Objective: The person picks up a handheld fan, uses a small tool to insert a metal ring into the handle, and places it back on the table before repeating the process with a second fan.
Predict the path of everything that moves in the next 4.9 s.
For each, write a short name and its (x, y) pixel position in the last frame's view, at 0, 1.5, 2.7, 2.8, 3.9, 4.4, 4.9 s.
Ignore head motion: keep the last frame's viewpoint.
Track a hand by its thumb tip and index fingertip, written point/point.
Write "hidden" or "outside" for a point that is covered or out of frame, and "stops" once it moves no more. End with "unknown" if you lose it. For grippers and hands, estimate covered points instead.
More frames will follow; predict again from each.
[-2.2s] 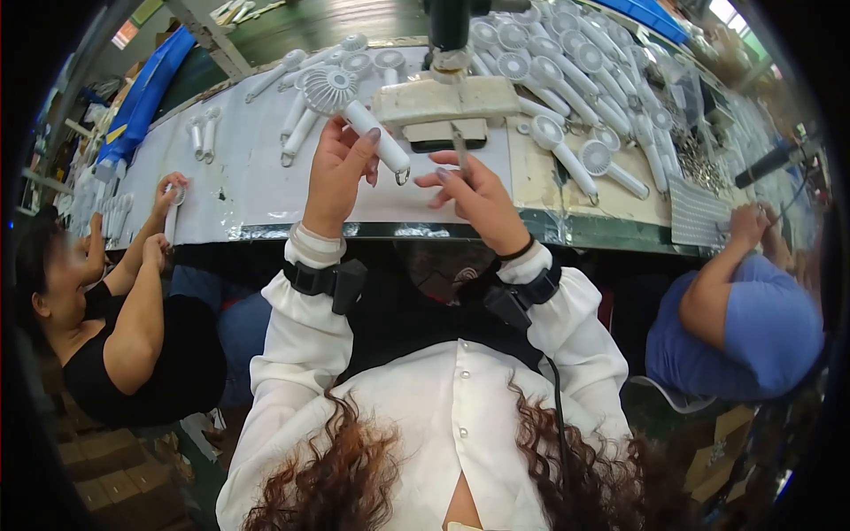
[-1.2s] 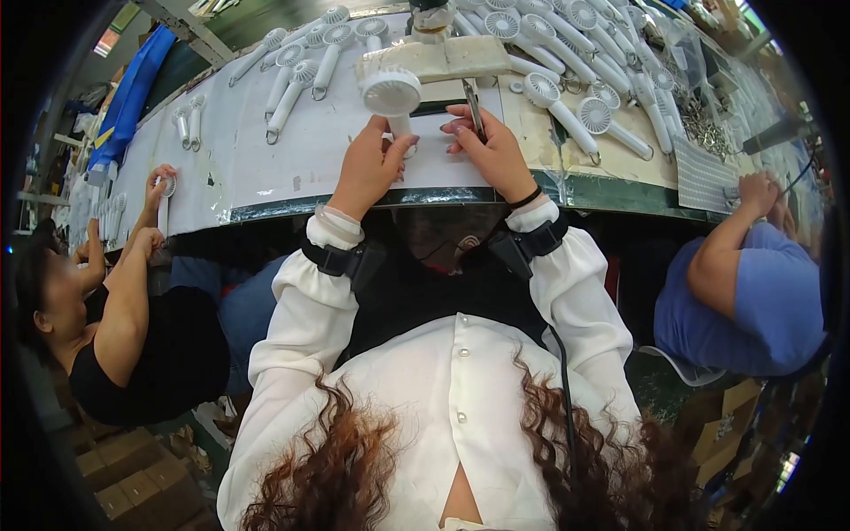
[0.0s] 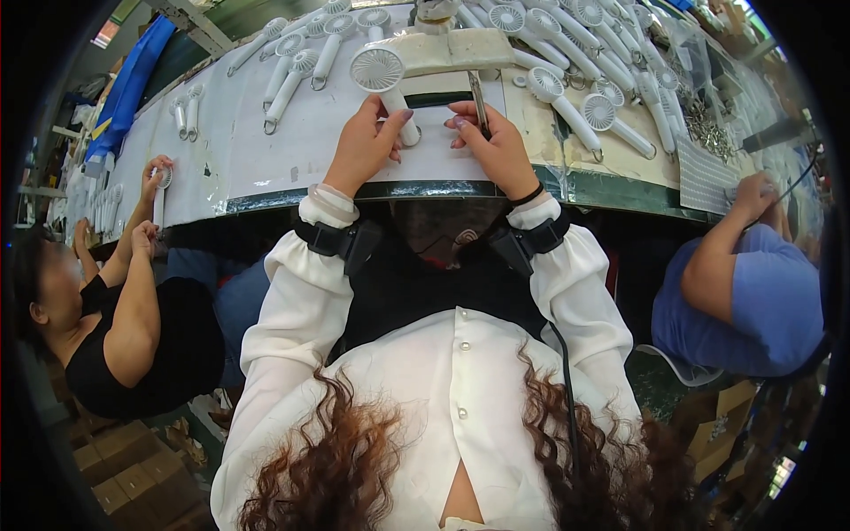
white handheld fan with metal ring: (390, 96) (405, 125) (429, 204) (429, 205) (394, 203) stops
slim metal utility knife: (479, 106) (480, 107) (450, 118) (450, 118) (443, 164) stops
left hand: (410, 118)/(399, 113) (418, 157)/(399, 129) (423, 191)/(440, 170) (425, 191)/(440, 167) (405, 198)/(398, 158) stops
right hand: (459, 124)/(450, 109) (458, 125)/(451, 110) (441, 137)/(439, 133) (440, 137)/(439, 133) (459, 177)/(432, 153) stops

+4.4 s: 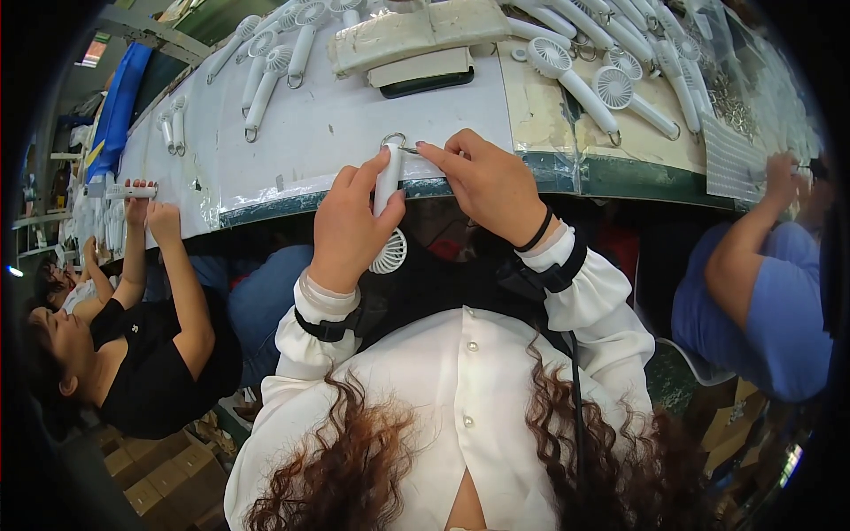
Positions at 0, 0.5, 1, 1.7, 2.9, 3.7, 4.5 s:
white handheld fan with metal ring: (386, 206) (386, 206) (385, 202) (388, 208) (365, 132) (389, 103) (390, 107)
slim metal utility knife: (436, 158) (435, 159) (436, 161) (444, 130) (430, 110) (473, 90) hidden
left hand: (398, 198)/(385, 155) (397, 197)/(386, 154) (395, 191)/(385, 151) (396, 204)/(388, 151) (393, 143)/(391, 126) (401, 134)/(393, 129) (401, 139)/(388, 129)
right hand: (455, 172)/(421, 148) (453, 172)/(420, 150) (450, 173)/(419, 152) (443, 141)/(433, 117) (416, 129)/(408, 111) (455, 110)/(451, 89) unknown

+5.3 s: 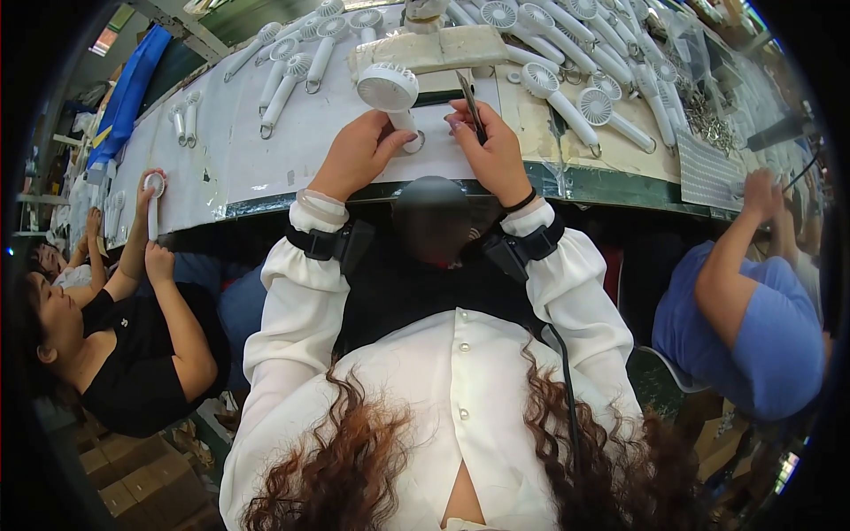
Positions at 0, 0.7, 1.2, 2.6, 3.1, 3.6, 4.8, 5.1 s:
white handheld fan with metal ring: (397, 109) (410, 110) (405, 113) (395, 106) (411, 109) (412, 111) (434, 109) (431, 112)
left hand: (412, 135)/(397, 125) (421, 137)/(398, 132) (420, 141)/(394, 139) (415, 134)/(398, 130) (422, 141)/(399, 133) (424, 144)/(393, 146) (441, 148)/(405, 151) (438, 152)/(406, 154)

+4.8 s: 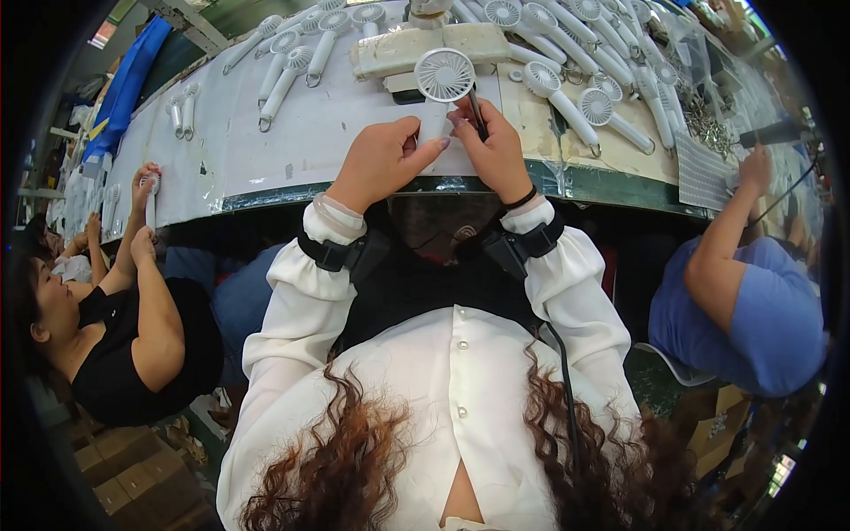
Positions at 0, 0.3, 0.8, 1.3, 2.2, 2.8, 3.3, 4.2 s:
white handheld fan with metal ring: (437, 106) (434, 109) (404, 166) (442, 185) (419, 165) (374, 145) (372, 146) (374, 164)
slim metal utility knife: (475, 110) (475, 111) (470, 107) (479, 96) (482, 91) (443, 124) (443, 133) (443, 134)
left hand: (443, 145)/(406, 148) (440, 149)/(407, 151) (420, 163)/(417, 141) (431, 173)/(444, 152) (432, 161)/(424, 127) (395, 141)/(384, 107) (397, 144)/(383, 112) (391, 161)/(382, 134)
right hand: (456, 122)/(456, 108) (457, 123)/(455, 109) (456, 123)/(452, 106) (451, 115)/(444, 112) (474, 106)/(462, 102) (464, 142)/(445, 110) (458, 149)/(433, 117) (461, 149)/(438, 118)

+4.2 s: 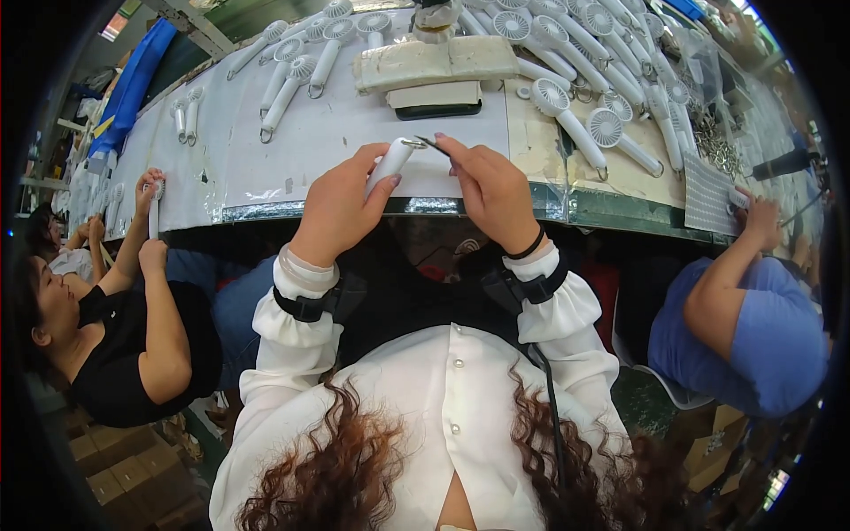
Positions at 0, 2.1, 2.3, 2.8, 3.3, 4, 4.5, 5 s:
white handheld fan with metal ring: (377, 182) hidden (374, 206) stops
slim metal utility knife: (448, 154) (430, 183) stops
right hand: (466, 169)/(442, 137) (450, 203)/(424, 172) stops

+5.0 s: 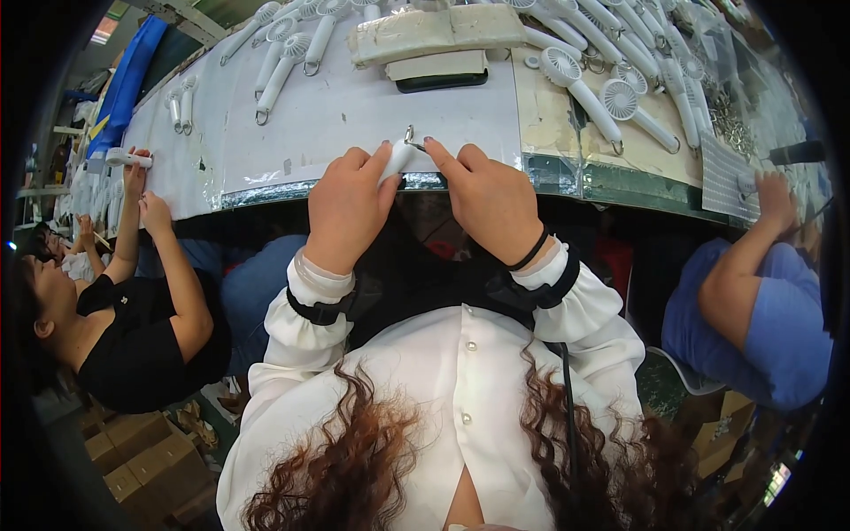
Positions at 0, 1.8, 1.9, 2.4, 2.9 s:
white handheld fan with metal ring: (379, 182) (392, 207) (387, 196) (342, 134) (365, 93)
slim metal utility knife: (440, 159) (449, 126) (458, 117) (444, 99) (496, 86)
left hand: (391, 180)/(388, 146) (393, 166)/(406, 142) (378, 158)/(412, 136) (368, 134)/(384, 123) (386, 116)/(379, 117)
right hand: (456, 175)/(429, 145) (437, 142)/(424, 127) (433, 137)/(418, 133) (420, 124)/(409, 109) (466, 105)/(453, 91)

